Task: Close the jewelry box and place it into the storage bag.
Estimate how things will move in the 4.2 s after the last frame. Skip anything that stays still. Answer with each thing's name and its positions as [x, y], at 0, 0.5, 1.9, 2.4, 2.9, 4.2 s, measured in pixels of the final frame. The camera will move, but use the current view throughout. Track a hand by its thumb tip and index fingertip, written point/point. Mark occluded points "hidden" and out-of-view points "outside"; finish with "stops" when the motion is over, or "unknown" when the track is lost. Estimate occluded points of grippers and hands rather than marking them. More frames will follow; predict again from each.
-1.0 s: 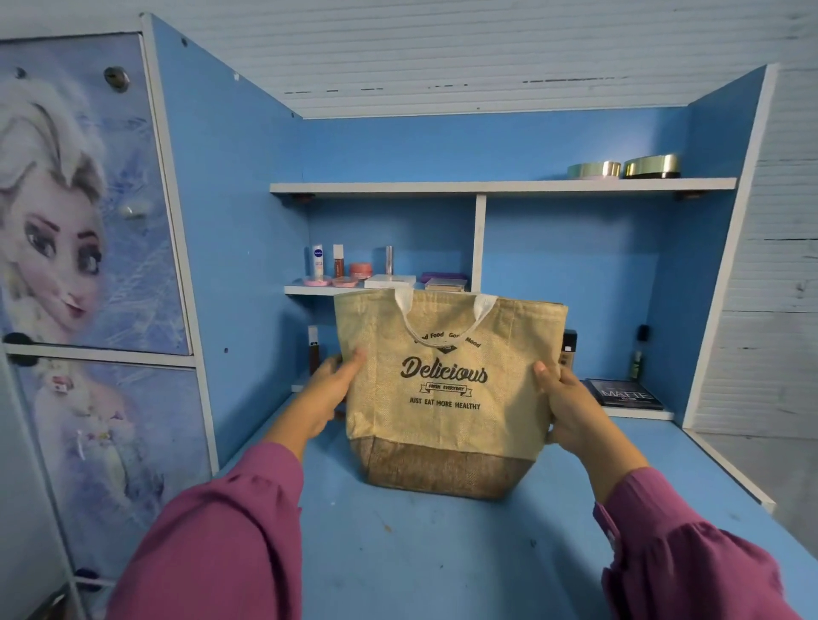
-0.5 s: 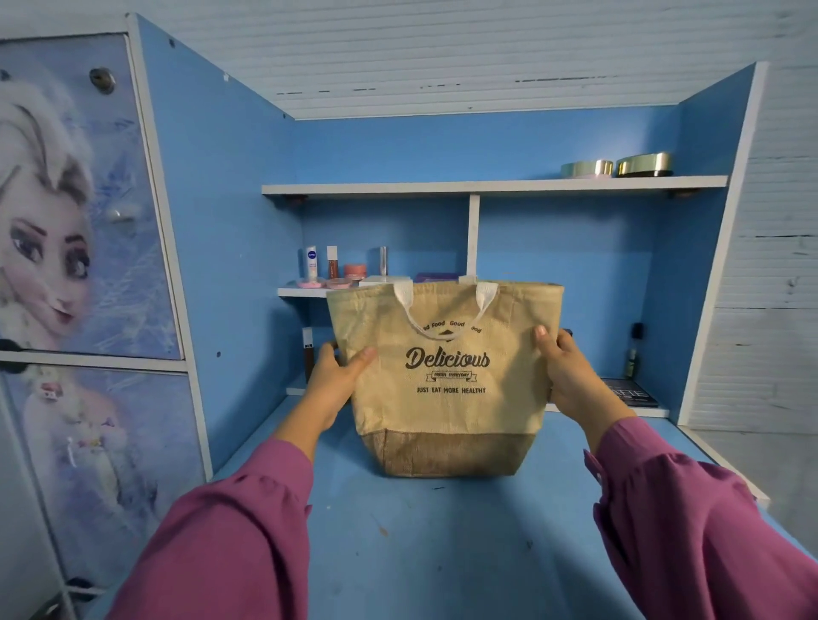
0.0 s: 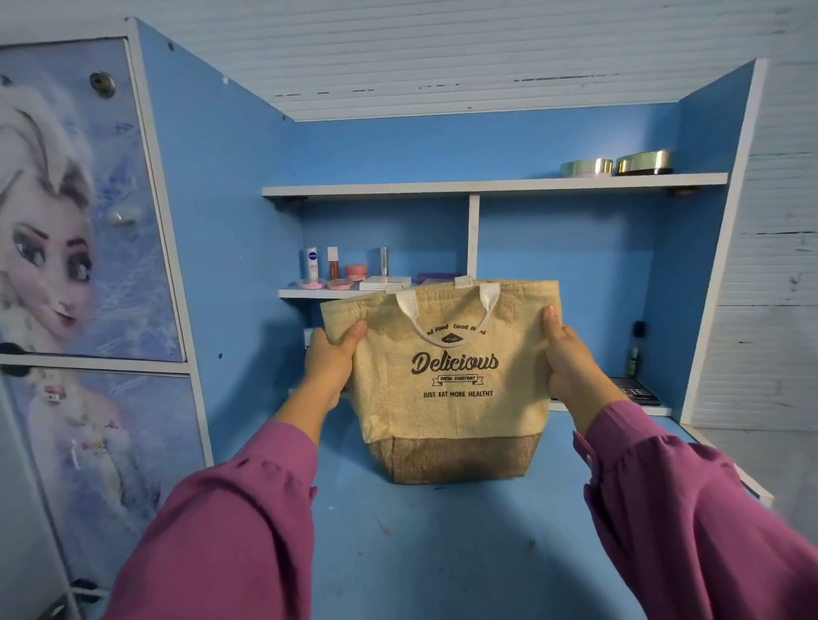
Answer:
beige tote bag with "Delicious" print: [451, 381] [454, 385] [454, 382] [454, 388] [456, 385] [596, 383]
left hand: [361, 317]/[344, 331] [397, 417]/[353, 376] [396, 304]/[375, 302] [385, 392]/[336, 348] [396, 408]/[361, 382] [528, 397]/[485, 369]
right hand: [548, 304]/[535, 325] [509, 409]/[534, 381] [476, 293]/[509, 305] [513, 375]/[538, 358] [522, 401]/[538, 389] [667, 402]/[687, 388]

